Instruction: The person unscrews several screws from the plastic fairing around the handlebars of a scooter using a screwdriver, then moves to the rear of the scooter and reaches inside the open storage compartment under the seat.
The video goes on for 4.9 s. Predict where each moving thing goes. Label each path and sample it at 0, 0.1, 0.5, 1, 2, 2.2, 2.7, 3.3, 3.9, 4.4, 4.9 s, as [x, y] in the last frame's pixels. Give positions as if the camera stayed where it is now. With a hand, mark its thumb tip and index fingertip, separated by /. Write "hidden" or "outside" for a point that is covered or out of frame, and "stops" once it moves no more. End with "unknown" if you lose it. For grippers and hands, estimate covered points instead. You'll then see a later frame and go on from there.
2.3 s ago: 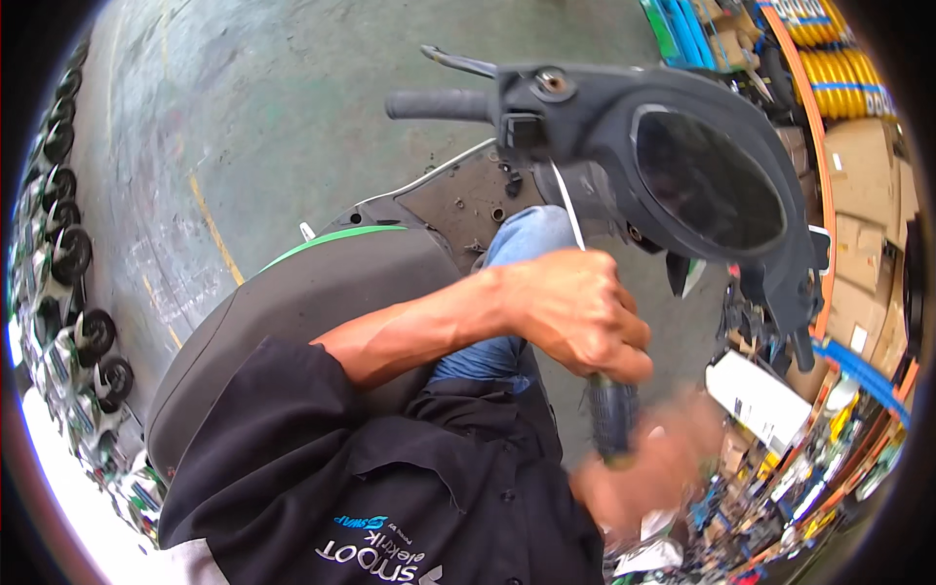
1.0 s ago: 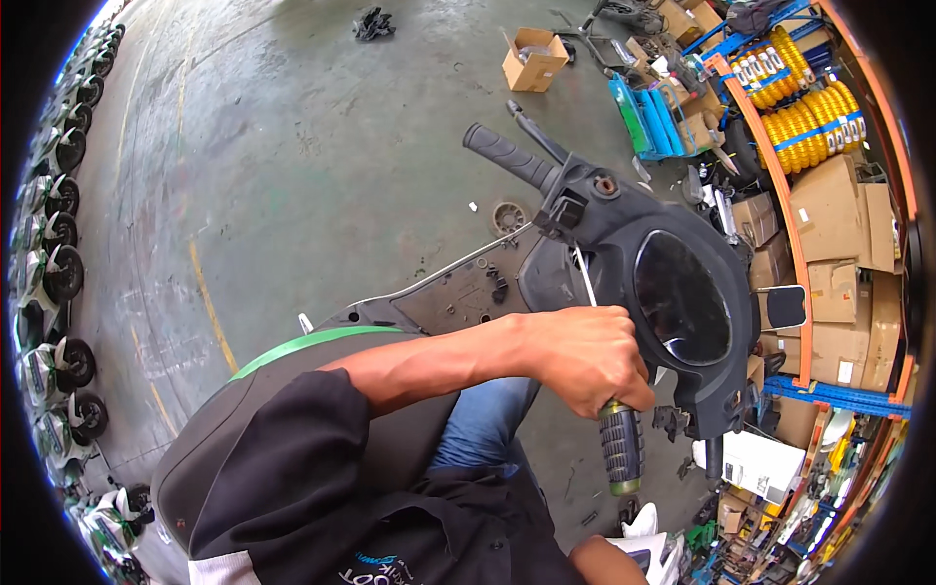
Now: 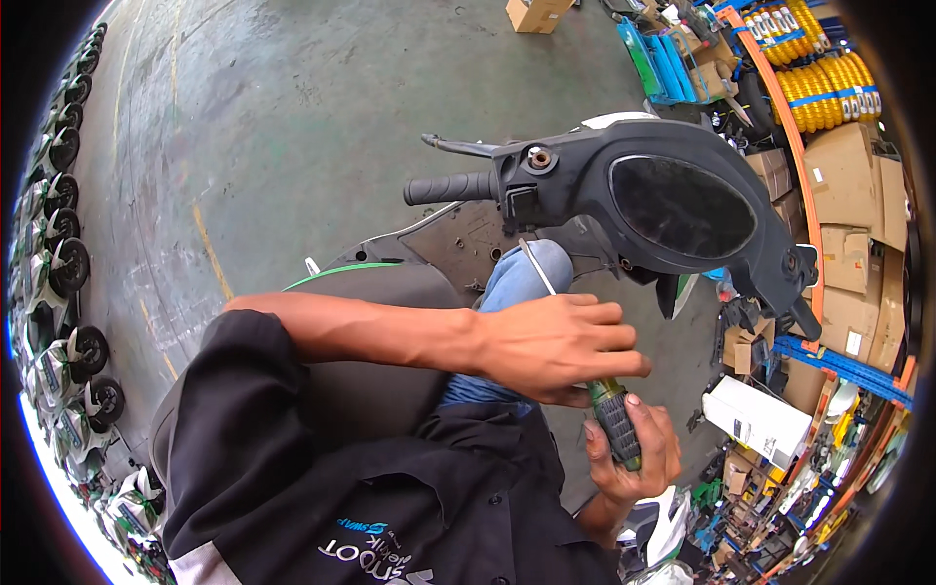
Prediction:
green-handled screwdriver: [595, 373] [594, 375] [521, 372] [499, 359] [501, 365] [514, 368] [458, 351] [401, 297] [500, 267] [648, 327] [640, 290]
left hand: [582, 395]/[619, 375] [561, 379]/[604, 364] [508, 230]/[497, 165] [494, 257]/[490, 161] [493, 247]/[474, 197] [496, 250]/[493, 196] [488, 227]/[492, 200] [488, 240]/[488, 189] [491, 252]/[517, 169] [518, 239]/[522, 160] [516, 237]/[534, 154]
right hand: [585, 422]/[631, 400] [592, 424]/[637, 402] [508, 419]/[525, 372] [500, 380]/[487, 352] [497, 388]/[479, 364] [509, 395]/[510, 360] [437, 370]/[438, 344] [355, 282]/[356, 308] [395, 225]/[416, 208] [646, 375]/[673, 344] [693, 370]/[679, 340]

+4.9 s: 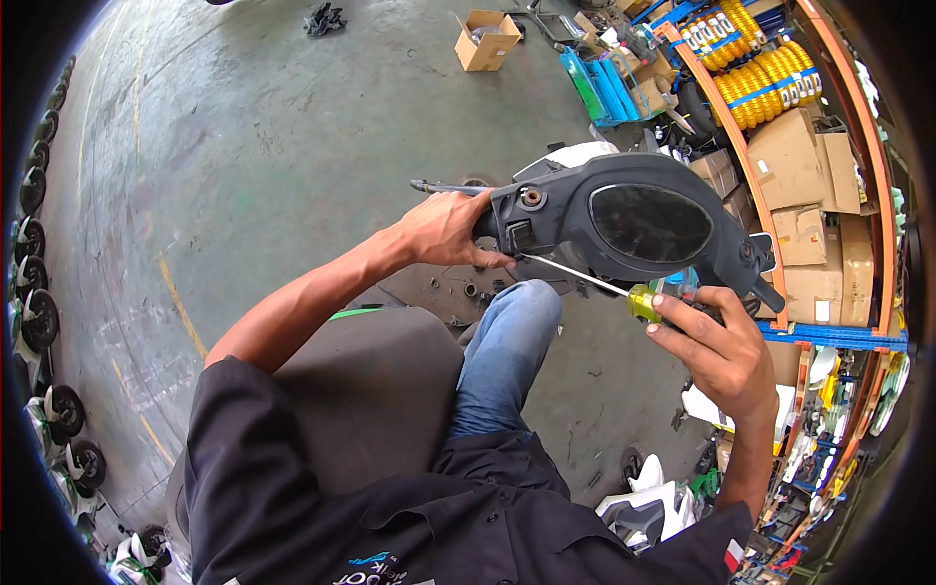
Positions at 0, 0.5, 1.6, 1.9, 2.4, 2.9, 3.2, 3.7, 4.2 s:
green-handled screwdriver: [626, 294] [428, 186] [498, 335] [435, 130] [500, 156] [639, 281] [614, 188] [564, 136] [658, 299]
scooter handlebar with black fairing and display: [633, 219] [609, 264] [630, 221] [633, 221] [637, 219] [629, 216] [627, 218] [634, 220] [621, 219]
left hand: [504, 268]/[511, 191] [500, 272]/[508, 209] [503, 268]/[496, 200] [495, 271]/[504, 206] [501, 267]/[469, 217] [501, 270]/[482, 210] [498, 270]/[489, 205] stops
right hand: [680, 349]/[665, 327] [431, 208]/[436, 192] [425, 427]/[443, 418] [388, 118]/[425, 131] [433, 60]/[454, 93] [708, 324]/[692, 323] [608, 88]/[612, 132] [545, 38]/[551, 72] [737, 341]/[714, 337]

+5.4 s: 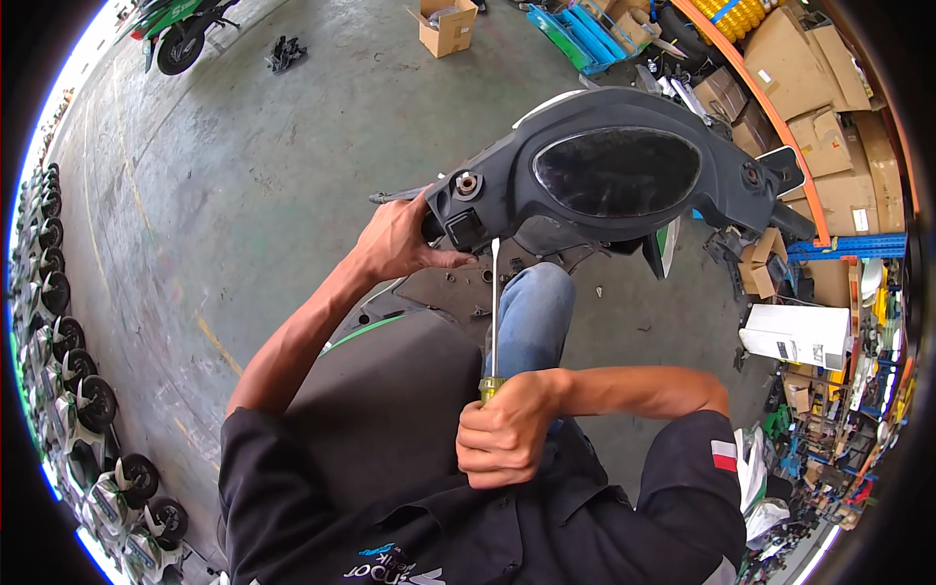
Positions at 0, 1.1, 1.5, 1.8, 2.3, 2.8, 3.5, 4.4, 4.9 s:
green-handled screwdriver: [493, 377] [439, 120] [514, 123] [594, 285] [429, 227] [508, 315] [613, 197] [347, 285] [383, 235]
scooter handlebar with black fairing and display: [603, 171] [611, 170] [615, 167] [609, 170] [621, 171] [615, 168] [611, 173] [546, 217] [573, 184]
left hand: [469, 268]/[453, 188] [467, 263]/[449, 192] [466, 258]/[446, 185] [458, 259]/[444, 191] [446, 258]/[423, 217] [451, 255]/[444, 193] [473, 254]/[457, 189] [492, 259]/[498, 244] [498, 236]/[514, 231]
right hand: [476, 460]/[493, 446] [354, 48]/[398, 79] [461, 21]/[488, 68] [617, 397]/[620, 369] [325, 251]/[336, 239] [420, 448]/[451, 435] [579, 178]/[571, 184] [291, 284]/[344, 259] [303, 205]/[346, 212]

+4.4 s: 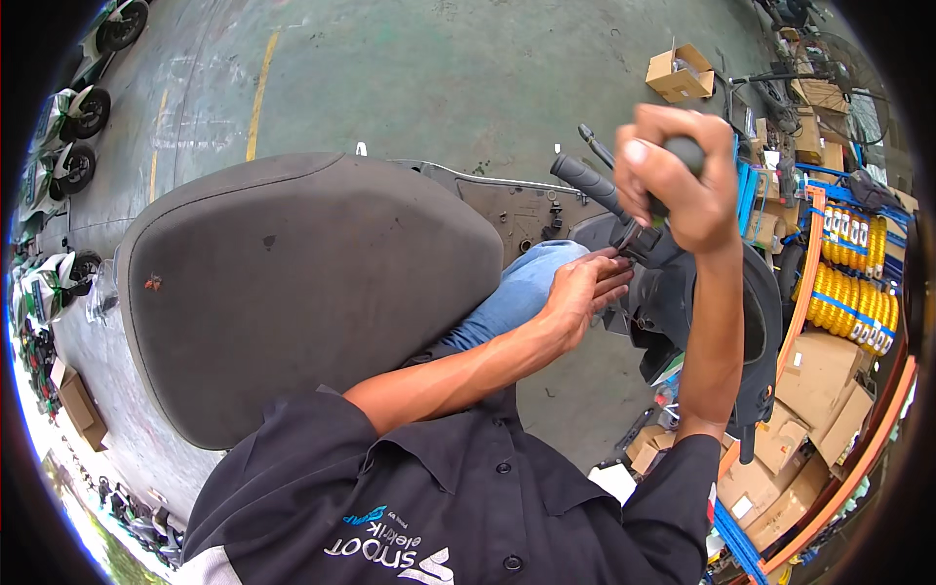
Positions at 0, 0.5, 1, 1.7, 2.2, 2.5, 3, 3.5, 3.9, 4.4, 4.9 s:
green-handled screwdriver: [652, 202] [657, 193] [740, 310] [636, 356] [672, 359] [674, 347] [724, 182] [707, 175] [740, 305] [771, 343] [691, 286]
scooter handlebar with black fairing and display: [702, 292] [728, 296] [728, 296] [728, 296] [728, 296] [728, 296] [728, 296] [728, 296] [728, 296] [726, 287] [724, 298]
left hand: [612, 261]/[610, 253] [636, 255]/[627, 258] [632, 247]/[618, 260] [621, 249]/[612, 262] [621, 250]/[611, 265] [620, 250]/[614, 266] [617, 245]/[613, 262] [615, 248]/[609, 256] [614, 246]/[611, 261] [604, 244]/[600, 254] [601, 237]/[601, 247]
right hand: [627, 146]/[656, 183] [646, 108]/[649, 147] [801, 346]/[785, 344] [572, 430]/[605, 425] [620, 454]/[654, 438] [626, 437]/[659, 424] [686, 145]/[701, 176] [717, 68]/[710, 105] [772, 354]/[764, 348] [771, 319]/[750, 319] [680, 252]/[696, 253]

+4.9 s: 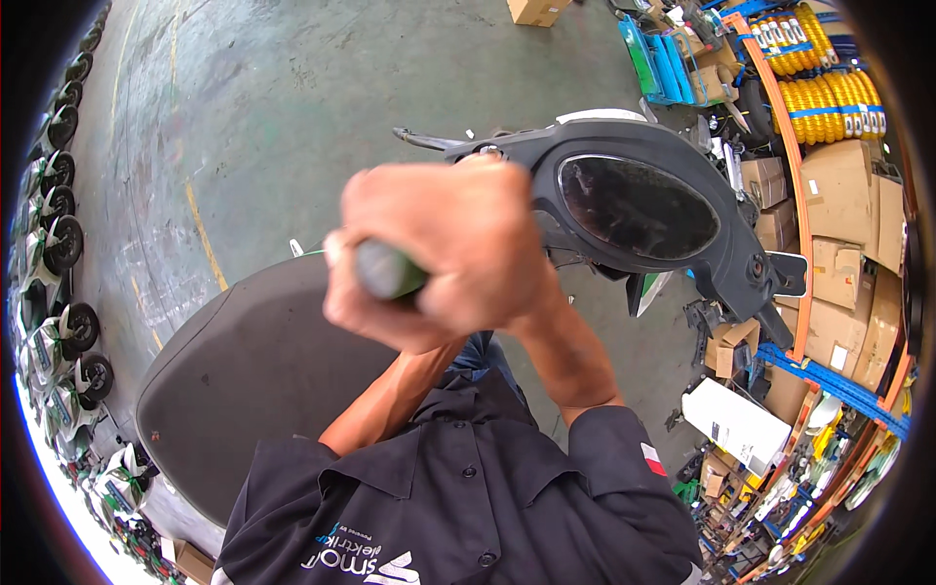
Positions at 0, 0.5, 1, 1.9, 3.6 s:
green-handled screwdriver: [398, 269] [603, 177] [609, 148] [531, 281] [497, 272]
left hand: [466, 217]/[481, 224] [464, 212]/[479, 225] [457, 202]/[471, 218] [448, 201]/[433, 187] [454, 195]/[482, 180]
right hand: [349, 252]/[365, 240] [678, 95]/[660, 127] [671, 53]/[651, 94] [511, 272]/[512, 259] [469, 262]/[467, 255]

